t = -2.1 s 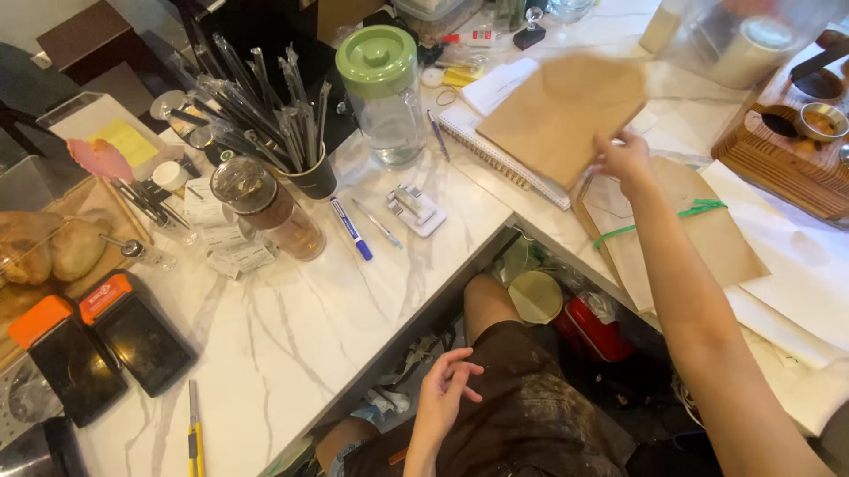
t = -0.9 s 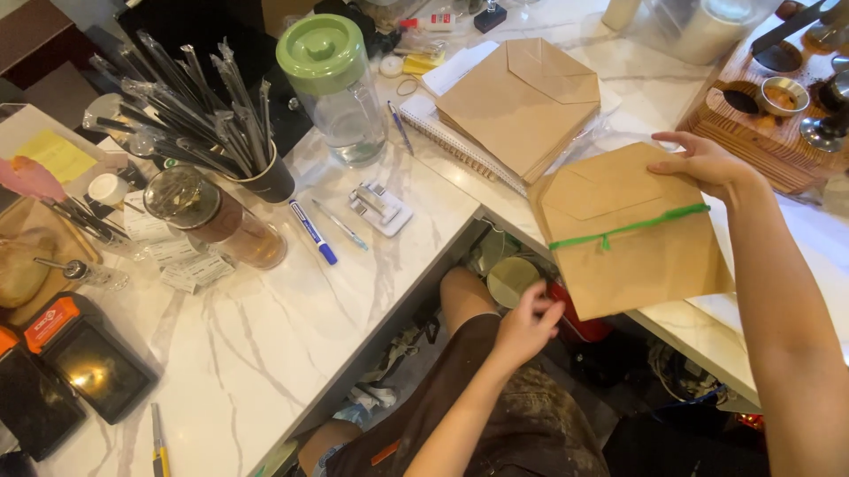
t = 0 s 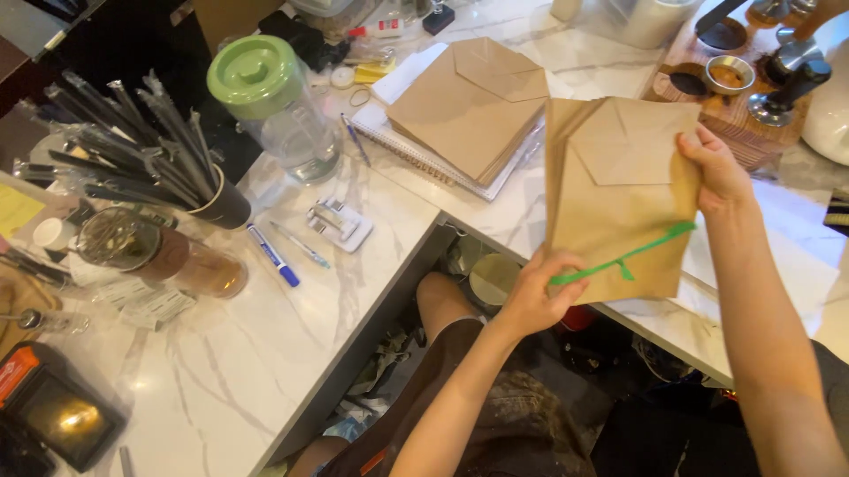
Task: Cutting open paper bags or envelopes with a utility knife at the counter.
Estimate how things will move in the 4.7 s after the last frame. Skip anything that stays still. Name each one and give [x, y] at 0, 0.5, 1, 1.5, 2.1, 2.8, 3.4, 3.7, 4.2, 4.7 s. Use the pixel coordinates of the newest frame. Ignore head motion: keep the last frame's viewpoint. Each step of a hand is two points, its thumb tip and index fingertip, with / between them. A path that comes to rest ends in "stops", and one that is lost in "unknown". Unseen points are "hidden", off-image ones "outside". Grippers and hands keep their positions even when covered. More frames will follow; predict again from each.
bundle of brown paper bags: [621, 196] [660, 151] [756, 229] [372, 394] [210, 399] stops
green plastic tie: [624, 258] [601, 278] [576, 204] [595, 236] hidden hidden hidden hidden hidden hidden
yellow utility knife: [126, 464] [126, 464] [126, 464] [126, 464] outside outside outside outside outside outside
left hand: [581, 284]/[580, 269] [562, 253]/[535, 219] [531, 202]/[540, 192] [331, 430]/[313, 405] outside outside outside outside outside/[213, 476] [238, 469]/[209, 461]
right hand: [681, 137]/[677, 117] [762, 135]/[776, 121] [841, 256]/outside [389, 320]/[381, 293] [294, 435]/[250, 415] [274, 441]/[246, 421] [268, 456]/[240, 428] [267, 456]/[241, 424] [257, 457]/[239, 424] [270, 444]/[241, 418]

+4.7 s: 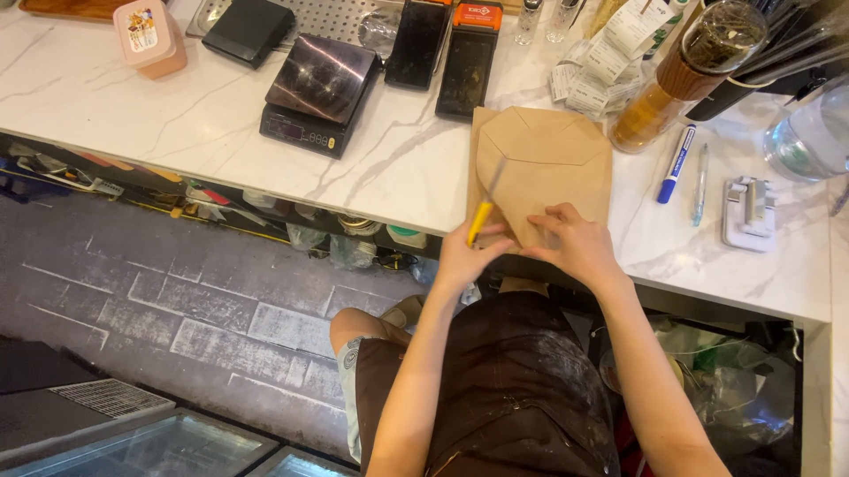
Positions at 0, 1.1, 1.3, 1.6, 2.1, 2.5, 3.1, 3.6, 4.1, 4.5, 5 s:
yellow utility knife: [484, 212] [501, 218] [500, 218] [498, 217] [493, 221] [460, 253] [453, 278] [447, 271] [449, 262] [444, 247] [444, 222]
left hand: [507, 239]/[491, 209] [526, 236]/[505, 213] [526, 237]/[505, 213] [525, 235]/[505, 212] [521, 237]/[497, 215] [456, 272]/[449, 245] [449, 305]/[455, 274] [446, 294]/[450, 262] [447, 291]/[450, 261] [446, 272]/[450, 243] [444, 246]/[451, 217]
right hand: [525, 253]/[534, 218] [539, 247]/[545, 223] [541, 247]/[547, 222] [541, 246]/[549, 221] [530, 248]/[532, 233] [515, 242]/[511, 222] [506, 239]/[500, 220] [498, 250]/[488, 224] [480, 209]/[478, 182] [483, 205]/[484, 177] [486, 204]/[490, 175]

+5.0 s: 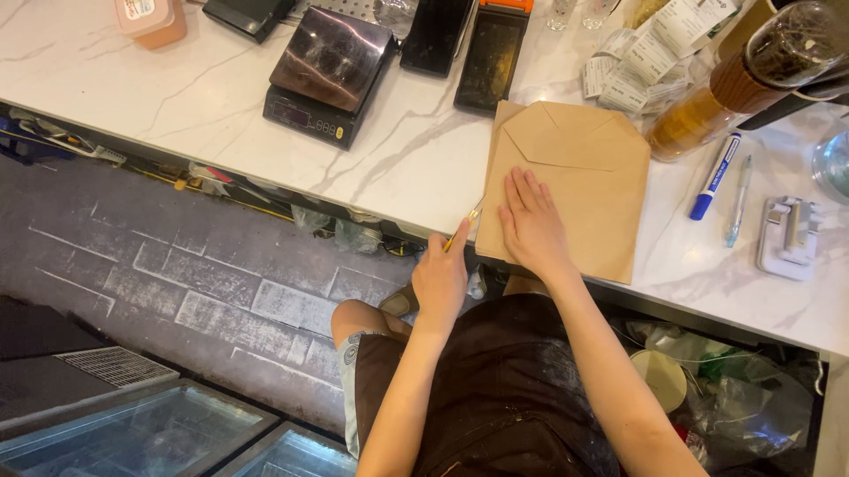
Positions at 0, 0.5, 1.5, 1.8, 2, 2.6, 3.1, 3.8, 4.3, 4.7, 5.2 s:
yellow utility knife: [459, 232] [462, 226] [448, 269] [450, 269] [451, 269] [455, 271] [446, 280] [448, 263] [433, 232] [438, 235] [447, 268]
brown paper bag: [566, 188] [566, 188] [567, 192] [568, 192] [566, 193] [566, 193] [558, 192] [627, 130] [561, 205] [552, 202] [549, 201]
left hand: [455, 251]/[465, 221] [452, 247]/[461, 217] [440, 292]/[438, 264] [442, 292]/[440, 264] [445, 291]/[441, 264] [446, 291]/[442, 269] [445, 298]/[439, 276] [462, 270]/[468, 254] [472, 243]/[450, 220] [471, 248]/[434, 217] [481, 277]/[460, 269]
right hand: [503, 209]/[510, 177] [501, 209]/[510, 177] [492, 257]/[483, 231] [496, 253]/[487, 229] [487, 263]/[475, 233] [485, 257]/[481, 228] [515, 154]/[520, 113] [639, 101]/[646, 82] [630, 216]/[676, 183] [552, 304]/[552, 261] [545, 307]/[545, 264]

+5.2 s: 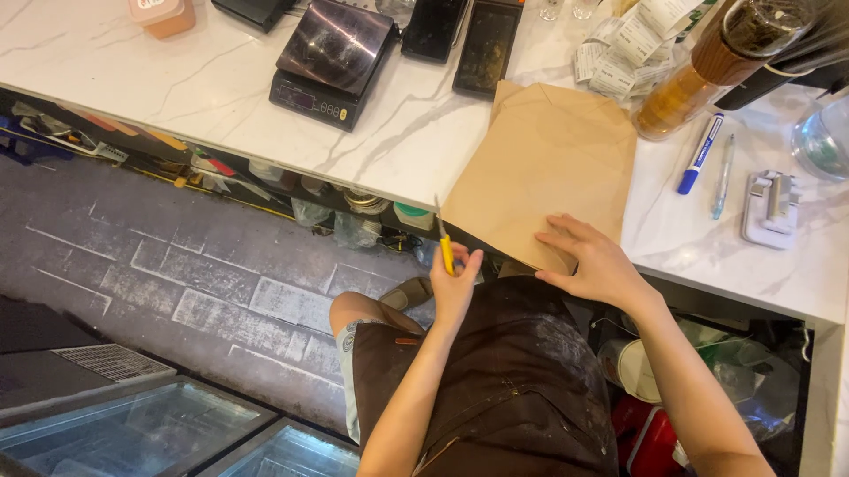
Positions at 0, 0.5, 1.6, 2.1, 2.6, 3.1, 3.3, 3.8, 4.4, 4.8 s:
yellow utility knife: [446, 246] [486, 261] [462, 243] [462, 237] [460, 226] [459, 222] [460, 216] [465, 200] [416, 214] [463, 267]
brown paper bag: [544, 175] [557, 166] [563, 167] [563, 167] [563, 167] [563, 167] [563, 167] [563, 167] [562, 172] [548, 176]
left hand: [479, 254]/[459, 247] [480, 277]/[474, 260] [460, 260]/[454, 244] [459, 255]/[454, 237] [458, 243]/[452, 229] [454, 240]/[450, 224] [456, 230]/[453, 214] [461, 215]/[456, 201] [414, 239]/[405, 223] [454, 290]/[447, 271]
right hand: [541, 277]/[540, 236] [598, 237]/[582, 209] [526, 226]/[524, 188] [497, 186]/[501, 154] [496, 185]/[505, 153] [496, 186]/[503, 153] [497, 185]/[504, 153] [497, 185]/[507, 152] [519, 168]/[533, 134] [552, 148]/[572, 111]

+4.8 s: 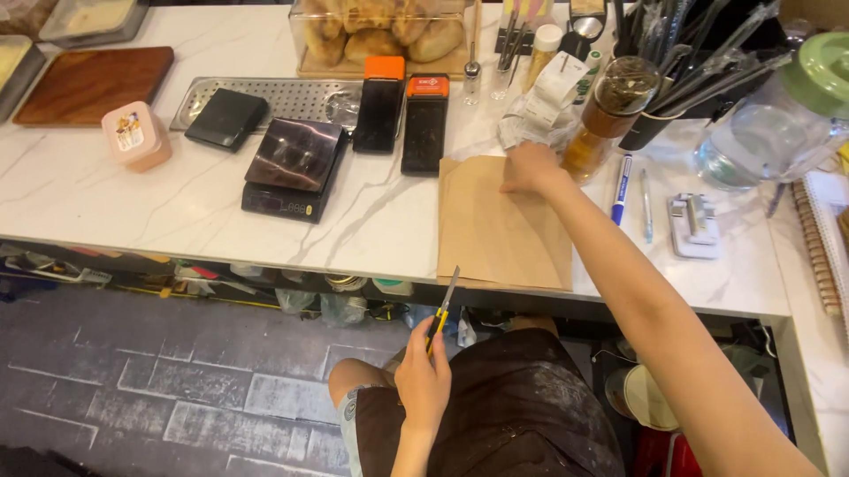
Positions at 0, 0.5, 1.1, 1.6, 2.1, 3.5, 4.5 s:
yellow utility knife: [442, 313] [459, 315] [492, 317] [493, 320] [495, 322] [491, 307] [454, 253]
brown paper bag: [507, 220] [520, 229] outside outside outside outside hidden
left hand: [438, 336]/[428, 319] [459, 333]/[452, 313] [488, 332]/[482, 310] [489, 335]/[482, 313] [491, 337]/[484, 317] [486, 324]/[482, 309] [461, 265]/[450, 260]
right hand: [504, 195]/[515, 163] [537, 173]/[533, 158] outside outside outside [815, 277]/[813, 267] [543, 277]/[545, 259]

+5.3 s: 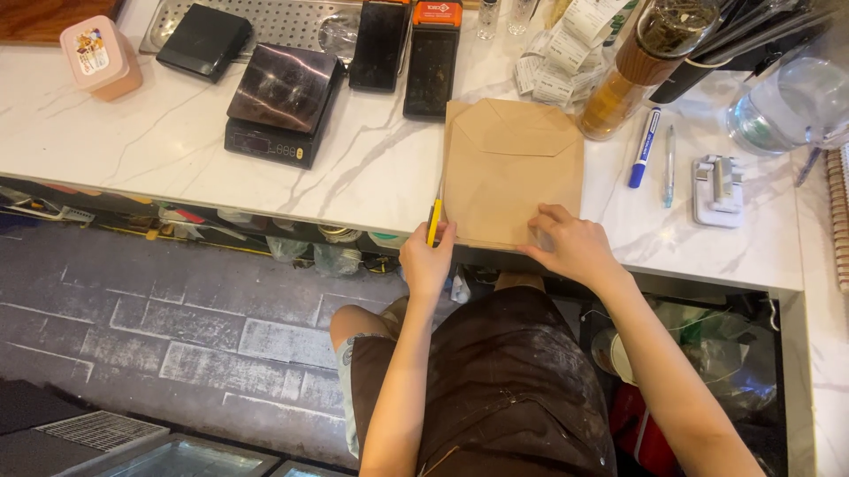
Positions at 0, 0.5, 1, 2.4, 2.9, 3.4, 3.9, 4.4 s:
yellow utility knife: [435, 213] [451, 212] [449, 216] [422, 259] [418, 252] [422, 224] [423, 214] [395, 245]
left hand: [450, 225]/[442, 228] [483, 229]/[470, 218] [478, 230]/[460, 218] [421, 281]/[421, 259] [418, 271]/[419, 250] [419, 245]/[420, 227] [419, 238]/[419, 219] [393, 260]/[383, 248]
right hand: [522, 250]/[534, 226] [491, 249]/[492, 214] [491, 241]/[492, 210] [466, 240]/[455, 208] [456, 250]/[451, 208] [454, 250]/[451, 208] [456, 244]/[450, 207] [438, 242]/[452, 196]

